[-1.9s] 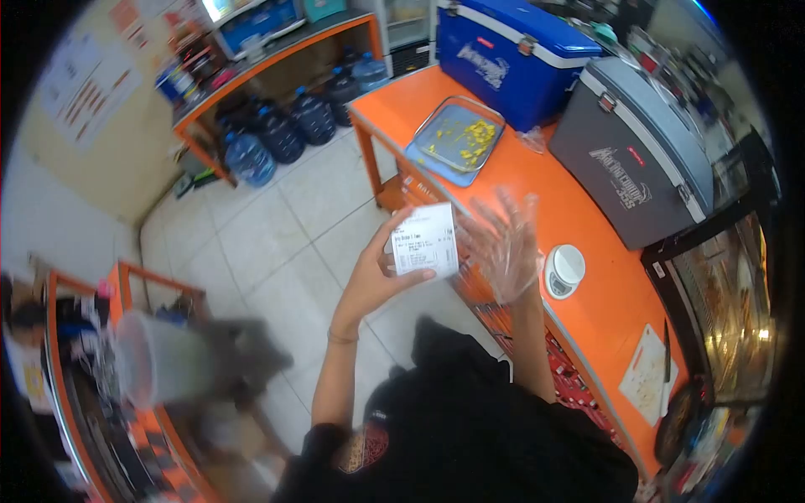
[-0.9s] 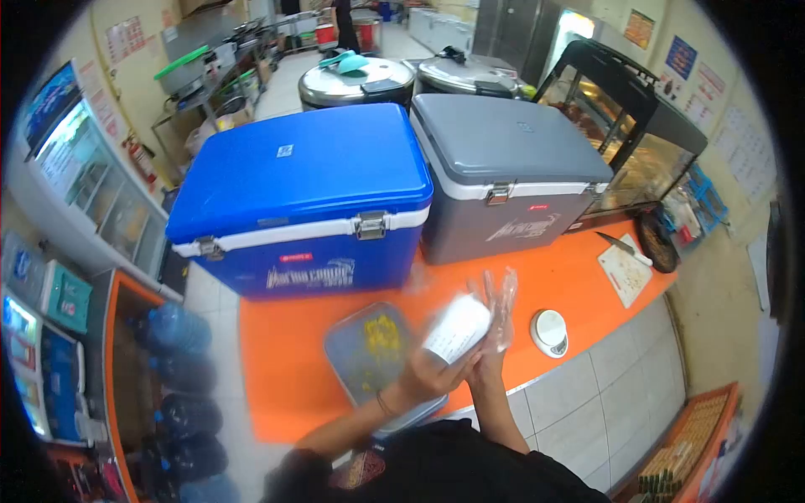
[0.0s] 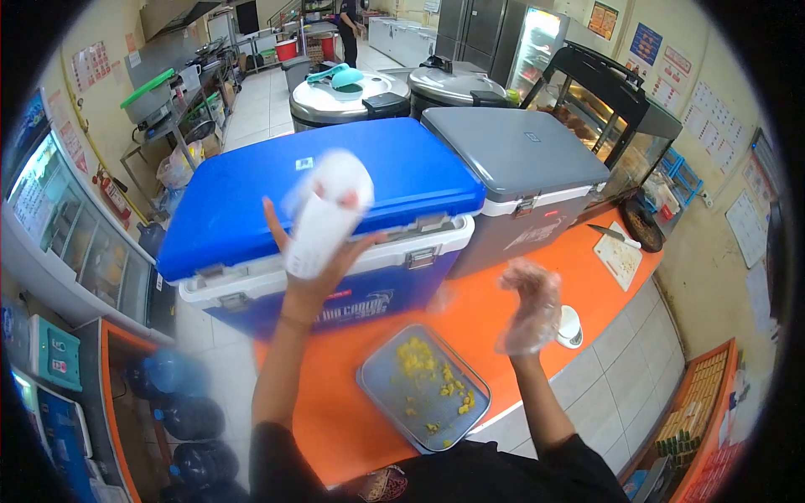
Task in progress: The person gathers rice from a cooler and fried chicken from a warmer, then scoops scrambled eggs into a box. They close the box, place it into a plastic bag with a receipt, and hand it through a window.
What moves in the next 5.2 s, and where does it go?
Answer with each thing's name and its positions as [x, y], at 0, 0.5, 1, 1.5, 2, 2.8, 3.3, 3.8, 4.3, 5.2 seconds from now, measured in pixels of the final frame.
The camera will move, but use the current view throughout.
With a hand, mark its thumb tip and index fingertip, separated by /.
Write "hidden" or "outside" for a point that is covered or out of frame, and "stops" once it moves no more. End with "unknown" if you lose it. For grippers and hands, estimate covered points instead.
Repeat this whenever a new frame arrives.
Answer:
white paper order receipt: [327, 214] [279, 14] [287, 36] [488, 247] [643, 292] [675, 227] [681, 217] [675, 200] [670, 188] [653, 158]
blue cooler with hinged lid: [324, 226] [315, 210] [320, 216] [353, 230] [364, 241] stops
white wrapped rice portion: hidden [370, 200] [383, 214] [651, 379] [694, 366] [695, 232] hidden hidden hidden hidden
left hand: [381, 237]/[362, 193] [368, 76]/[315, 2] [372, 110]/[323, 31] [510, 274]/[499, 238] [647, 276]/[641, 280] [676, 227]/[674, 226] [681, 216]/[679, 216] [676, 200]/[673, 196] [675, 195]/[672, 192] [654, 162]/[656, 156]
right hand: [552, 278]/[523, 252] [370, 210]/[366, 202] [399, 221]/[380, 200] [647, 387]/[650, 373] [700, 363]/[696, 363] [693, 229]/[698, 228] [668, 204]/[666, 199] [667, 192]/[665, 191] [665, 197]/[660, 196] [681, 189]/[681, 186]

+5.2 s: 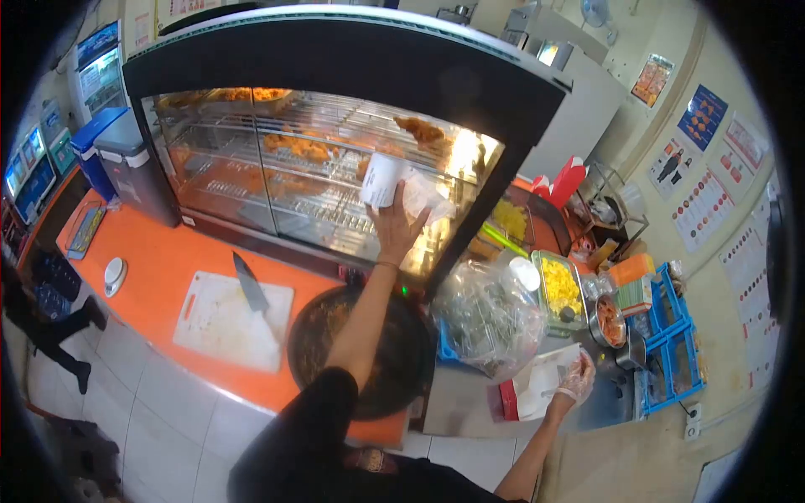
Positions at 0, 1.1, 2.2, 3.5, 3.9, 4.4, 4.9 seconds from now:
white paper order receipt: [382, 181] [160, 376] [209, 478] [218, 480] [216, 473] [221, 449] [217, 410]
sliding glass warmer door: [358, 195] [285, 172] stops
dark fried chicken piece: hidden [384, 173] [373, 251] [389, 243] [408, 217] [367, 243] [374, 249]
left hand: [427, 208]/[396, 179] [188, 390]/[173, 378] [226, 481]/[208, 476] [233, 481]/[215, 476] [231, 476]/[216, 471] [231, 454]/[217, 444] [223, 417]/[212, 406]
right hand: [577, 358]/[583, 352] [386, 170]/[378, 164] [370, 254]/[362, 237] [369, 278]/[381, 257] [385, 243]/[402, 221] [365, 253]/[373, 234] [379, 252]/[396, 244]

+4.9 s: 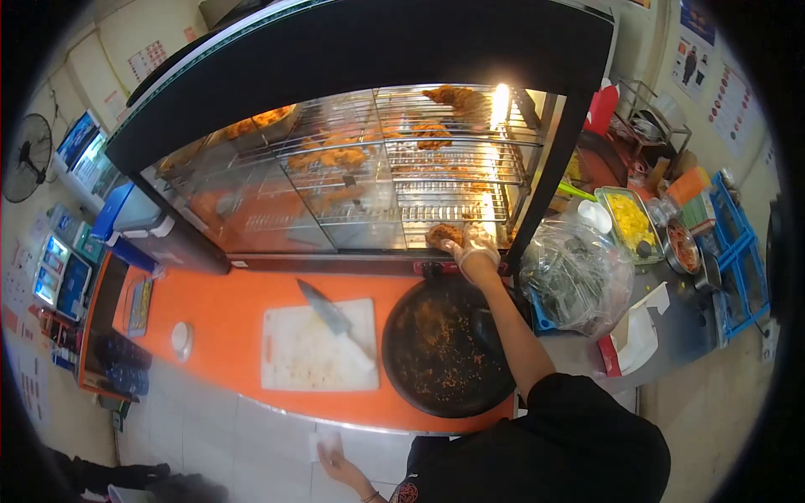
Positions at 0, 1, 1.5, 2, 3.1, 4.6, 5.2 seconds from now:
white paper order receipt: [326, 445] [300, 158] [350, 145] [414, 115] [643, 497] hidden hidden
sliding glass warmer door: [337, 174] [330, 184] [355, 184] [425, 174] [705, 445] hidden hidden
golden fried chicken piece: hidden [466, 170] [657, 362] [635, 326] [640, 336] hidden hidden
left hand: [334, 450]/[320, 442] [336, 186]/[317, 165] [390, 172]/[381, 151] [466, 142]/[442, 112] [644, 484]/outside unknown
right hand: [453, 240]/[466, 226] [474, 188]/[481, 170] [648, 362]/[663, 362] [644, 322]/[646, 318] [637, 339]/[636, 326] unknown

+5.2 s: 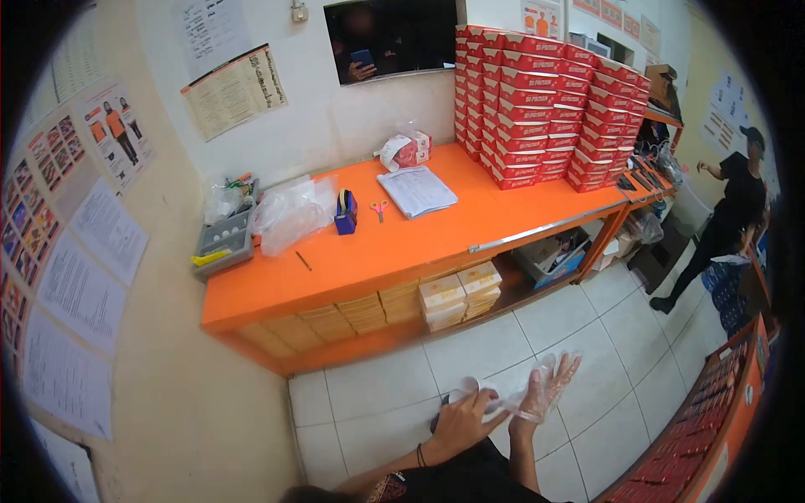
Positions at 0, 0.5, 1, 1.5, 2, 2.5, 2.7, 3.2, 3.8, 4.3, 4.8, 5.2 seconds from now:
white paper order receipt: [468, 395] [444, 225] [387, 169] [385, 162] [391, 141] [403, 137] [403, 140] [402, 139] [375, 101] [357, 92] [351, 65] [347, 70]
plastic bag with boxed meal and attached receipt: [405, 150] [405, 150] [405, 150] [405, 150] [408, 147] [411, 151] [410, 153] [410, 150] [394, 111] [372, 109] [359, 68] [363, 71]
left hand: [501, 405]/[492, 398] [451, 232]/[448, 228] [381, 167]/[387, 165] [387, 152]/[385, 152] [405, 130]/[406, 126] [416, 128]/[410, 132] [415, 131]/[408, 135] [414, 132]/[411, 131] [397, 84]/[394, 86] [376, 68]/[370, 71] [355, 41]/[347, 47] [354, 52]/[349, 54]
right hand: [536, 368]/[578, 352] [538, 197]/[547, 203] [582, 277]/[593, 271] [537, 291]/[555, 300] [536, 290]/[552, 297] [528, 297]/[542, 302] [529, 298]/[542, 302] [537, 299]/[547, 301] [448, 170]/[450, 166] [371, 131]/[368, 135] [354, 88]/[351, 91] [361, 81]/[358, 89]

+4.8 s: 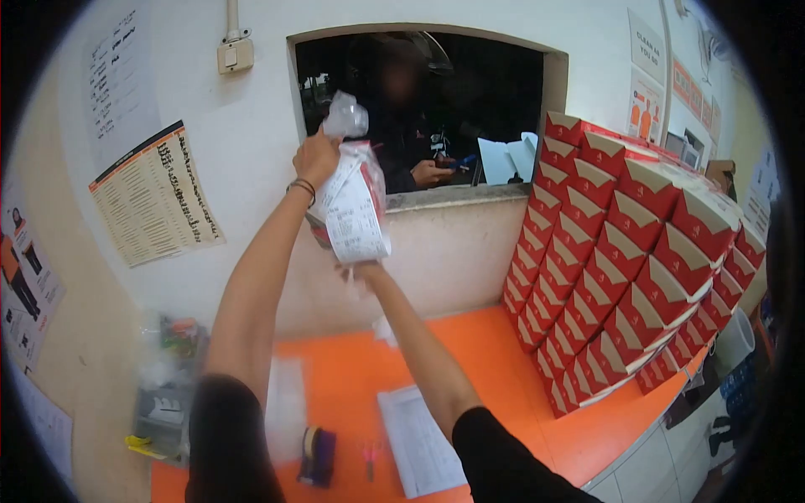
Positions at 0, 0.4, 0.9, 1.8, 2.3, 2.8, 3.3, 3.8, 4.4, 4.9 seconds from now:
white paper order receipt: [332, 189] [327, 192] [320, 202] [313, 387] outside hidden hidden hidden hidden hidden
left hand: [344, 130]/[328, 139] [344, 151]/[336, 152] [330, 161]/[324, 162] [335, 337]/[318, 321] outside unknown
right hand: [335, 249]/[330, 251] [350, 232]/[344, 246] [345, 217]/[337, 238] [459, 389]/[450, 384] unknown

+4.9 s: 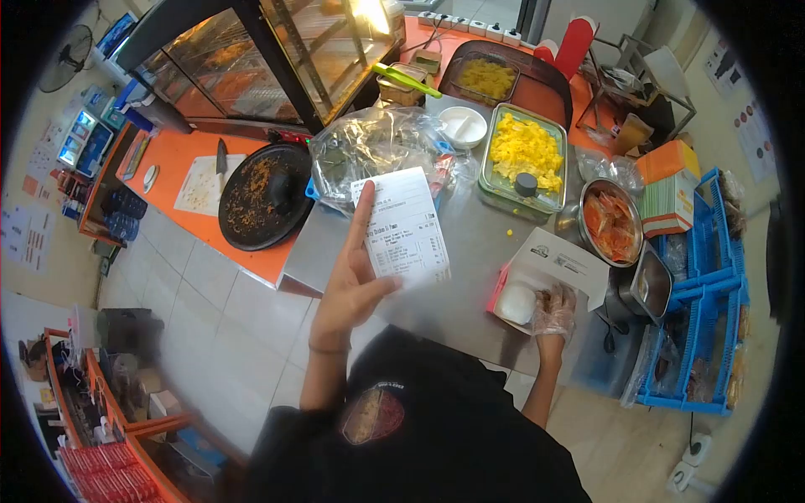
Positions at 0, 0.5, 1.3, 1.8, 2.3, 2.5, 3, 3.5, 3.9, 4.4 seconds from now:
white paper order receipt: [402, 230] [370, 185] [490, 218] [497, 214] [502, 214] [501, 214] [479, 275] [481, 281] [483, 278] [442, 284]
small black scoop: [526, 185] [523, 179] [518, 170] [524, 137] [506, 159] [506, 164] hidden hidden hidden hidden
portion of scrambled eggs: hidden hidden hidden hidden hidden hidden [595, 136] [525, 298] stops
left hand: [402, 289]/[373, 185] [372, 235]/[347, 153] [496, 190]/[494, 205] [499, 187]/[499, 201] [499, 188]/[501, 200] [499, 187]/[500, 200] [485, 262]/[479, 262] [501, 307]/[497, 268] [493, 305]/[489, 260] [445, 301]/[448, 264]
right hand: [544, 298]/[555, 284] [518, 174]/[520, 162] [526, 161]/[527, 154] [521, 138]/[520, 140] [513, 174]/[503, 158] [503, 177]/[503, 162] [584, 175]/[590, 163] [513, 308]/[528, 283] [530, 309]/[526, 283] [528, 311]/[524, 288]

